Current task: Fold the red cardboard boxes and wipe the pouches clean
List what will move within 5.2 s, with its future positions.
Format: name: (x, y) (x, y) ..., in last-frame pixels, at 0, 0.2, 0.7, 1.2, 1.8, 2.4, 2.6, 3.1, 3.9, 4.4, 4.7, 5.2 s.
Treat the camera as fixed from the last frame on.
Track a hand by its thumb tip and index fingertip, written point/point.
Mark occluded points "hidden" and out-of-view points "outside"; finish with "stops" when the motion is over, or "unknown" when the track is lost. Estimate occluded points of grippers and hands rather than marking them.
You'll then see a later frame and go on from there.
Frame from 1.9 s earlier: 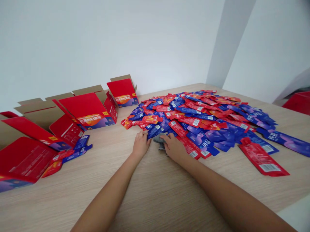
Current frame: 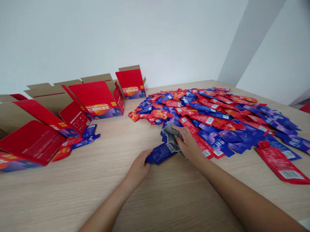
grey cloth: (172, 137) (151, 155) (164, 138) (169, 138) (176, 133) (161, 145) (154, 152) (167, 136) (154, 150) (173, 131) (153, 150) (169, 137)
blue pouch: (161, 153) (164, 151) (157, 155) (138, 141) (104, 134) stops
blue pouch: (165, 131) (165, 131) (165, 131) (165, 131) (168, 129) (162, 146) (162, 146) (157, 151) (164, 144) (161, 147) (162, 143) (159, 150)
left hand: (147, 164)/(155, 151) (149, 164)/(153, 153) (150, 162)/(148, 151) (132, 148)/(128, 143) (170, 136)/(162, 132) (158, 152)/(157, 148) (156, 158)/(156, 153) (157, 158)/(155, 154) (157, 154)/(152, 152) (146, 155)/(156, 147) (150, 156)/(153, 145) (153, 155)/(149, 148)
right hand: (176, 137)/(170, 129) (160, 161)/(150, 150) (170, 146)/(163, 138) (176, 141)/(170, 134) (180, 131)/(177, 124) (167, 146)/(161, 137) (162, 157)/(152, 150) (175, 141)/(165, 134) (162, 154)/(153, 146) (178, 136)/(171, 127) (162, 156)/(153, 146) (176, 140)/(168, 135)

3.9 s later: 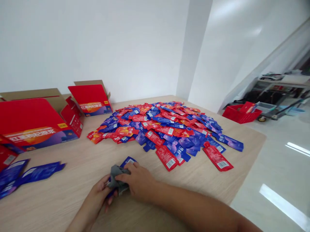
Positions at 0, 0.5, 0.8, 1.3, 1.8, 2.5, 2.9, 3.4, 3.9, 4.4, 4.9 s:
grey cloth: (118, 179) (139, 150) (119, 177) (137, 156) (140, 156) (139, 156) (138, 155) (138, 155) (141, 153) (140, 157) (134, 161)
blue pouch: (43, 171) (43, 171) (43, 171) (43, 171) (43, 171) (32, 177) (8, 184) (14, 186) stops
blue pouch: (124, 171) (123, 174) (127, 168) (123, 177) (121, 174) (67, 160) (33, 171) (25, 175) stops
red pouch: hidden hidden hidden hidden hidden (117, 138) (117, 138) (121, 137) (119, 172) (132, 190) (130, 186)
left hand: (122, 182)/(118, 180) (109, 187)/(122, 172) (115, 186)/(120, 171) (118, 184)/(114, 175) (107, 182)/(107, 174) (82, 165)/(79, 157) (58, 168)/(49, 167) (128, 134)/(119, 129) (118, 174)/(113, 176) (130, 188)/(123, 171) (124, 185)/(120, 178)
right hand: (128, 180)/(117, 173) (145, 154)/(137, 146) (130, 181)/(118, 173) (144, 159)/(135, 154) (147, 157)/(140, 152) (147, 156)/(140, 151) (146, 156)/(139, 150) (146, 156)/(138, 150) (145, 152)/(140, 146) (143, 155)/(138, 148) (140, 161)/(132, 155)

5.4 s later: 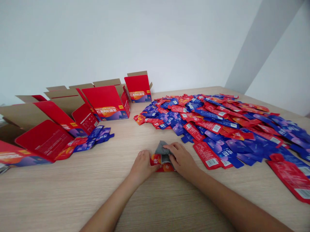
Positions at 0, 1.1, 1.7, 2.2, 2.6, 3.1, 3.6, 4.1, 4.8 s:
grey cloth: (163, 151) (162, 153) (180, 145) (159, 156) (161, 152) (176, 142) stops
red pouch: (163, 164) (159, 163) (164, 155) (158, 165) (156, 162) (134, 141) (114, 140) stops
red pouch: hidden hidden hidden hidden hidden (157, 123) (157, 123) (156, 125) (159, 153)
left hand: (157, 164)/(151, 160) (159, 162)/(158, 162) (146, 160)/(155, 152) (157, 163)/(155, 153) (156, 161)/(151, 152) (131, 145)/(127, 143) (144, 137)/(143, 131) (153, 129)/(155, 124) (155, 153)/(152, 162)
right hand: (172, 155)/(164, 147) (170, 158)/(161, 151) (183, 141)/(178, 133) (167, 160)/(159, 154) (169, 159)/(159, 150) (184, 148)/(177, 142) (181, 147)/(174, 141) (179, 147)/(172, 140) (180, 144)/(173, 137)

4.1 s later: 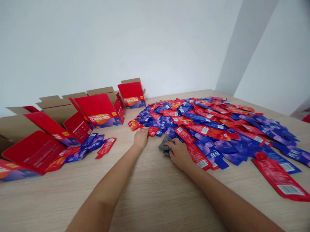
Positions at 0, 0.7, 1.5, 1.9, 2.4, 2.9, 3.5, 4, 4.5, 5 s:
grey cloth: (165, 146) (166, 147) (153, 155) (164, 150) (162, 151) (171, 145) (164, 151) stops
red pouch: (148, 131) (149, 158) (157, 170) (156, 164) (153, 161) (155, 157) (150, 159) (144, 154) (96, 147) (96, 147)
left hand: (146, 135)/(149, 129) (146, 159)/(144, 168) (150, 170)/(153, 166) (150, 164)/(147, 160) (147, 159)/(144, 159) (148, 160)/(149, 168) (146, 160)/(147, 165) (138, 155)/(138, 161) (147, 147)/(144, 141) (141, 139)/(143, 140)
right hand: (171, 151)/(164, 144) (172, 148)/(165, 142) (162, 161)/(151, 152) (171, 156)/(164, 152) (168, 156)/(160, 151) (176, 146)/(168, 137) (171, 153)/(162, 146) (170, 153)/(163, 148) (170, 152)/(162, 145) (171, 151)/(163, 145)

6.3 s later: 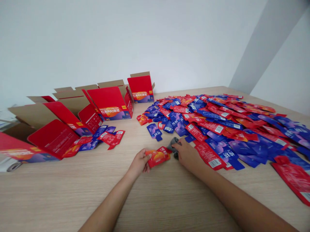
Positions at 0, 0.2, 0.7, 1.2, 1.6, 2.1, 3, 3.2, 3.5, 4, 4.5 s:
grey cloth: (173, 146) (182, 144) (170, 149) (162, 157) (155, 160) (164, 148) (173, 147) (174, 148) (173, 146) (176, 146) (165, 153)
red pouch: (117, 138) (117, 138) (117, 138) (117, 138) (117, 138) (117, 138) (117, 138) (116, 137) (108, 136) (111, 135) (111, 135)
red pouch: (108, 138) (108, 138) (108, 138) (108, 138) (108, 138) (108, 138) (108, 138) (107, 138) (99, 136) stops
red pouch: (158, 157) (160, 153) (163, 167) (155, 170) (166, 155) (159, 161) (118, 138) (115, 136) (104, 137) stops
blue pouch: (154, 131) (154, 131) (154, 131) (154, 131) (154, 131) (154, 131) (154, 131) (154, 131) (154, 131) (158, 133) (158, 157)
left hand: (153, 153)/(152, 154) (150, 153)/(150, 152) (160, 165)/(162, 152) (153, 161)/(150, 163) (156, 157)/(154, 157) (156, 158)/(153, 158) (130, 141)/(130, 142) (127, 139)/(129, 135) (122, 138)/(121, 135) (164, 143)/(163, 134) (158, 162)/(154, 156)
right hand: (179, 152)/(170, 147) (187, 143)/(179, 137) (177, 152)/(168, 143) (168, 164)/(159, 155) (164, 166)/(154, 154) (172, 157)/(163, 148) (181, 151)/(172, 143) (181, 151)/(172, 143) (180, 150)/(172, 142) (182, 147)/(175, 139) (171, 158)/(163, 149)

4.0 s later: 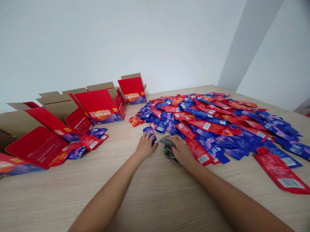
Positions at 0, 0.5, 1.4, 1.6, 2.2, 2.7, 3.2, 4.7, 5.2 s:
grey cloth: (168, 146) (157, 153) (165, 146) (150, 160) (171, 146) (157, 154) (161, 148) (172, 145) (157, 151)
blue pouch: (150, 134) (150, 159) (155, 158) (160, 154) (157, 152) (150, 162) (153, 161) (64, 155) (64, 155)
blue pouch: hidden hidden (161, 127) (161, 127) (161, 127) (161, 127) (161, 127) (150, 143) hidden
left hand: (157, 144)/(155, 135) (151, 163)/(147, 157) (152, 163)/(148, 159) (151, 165)/(148, 158) (149, 162)/(152, 162) (151, 162)/(150, 166) (150, 164)/(150, 166) (147, 145)/(145, 144) unknown
right hand: (173, 146)/(166, 139) (163, 158)/(155, 150) (170, 150)/(163, 142) (161, 162)/(151, 153) (174, 143)/(168, 134) (165, 157)/(156, 150) (167, 154)/(160, 149) (176, 142)/(170, 135) (163, 157)/(157, 151)

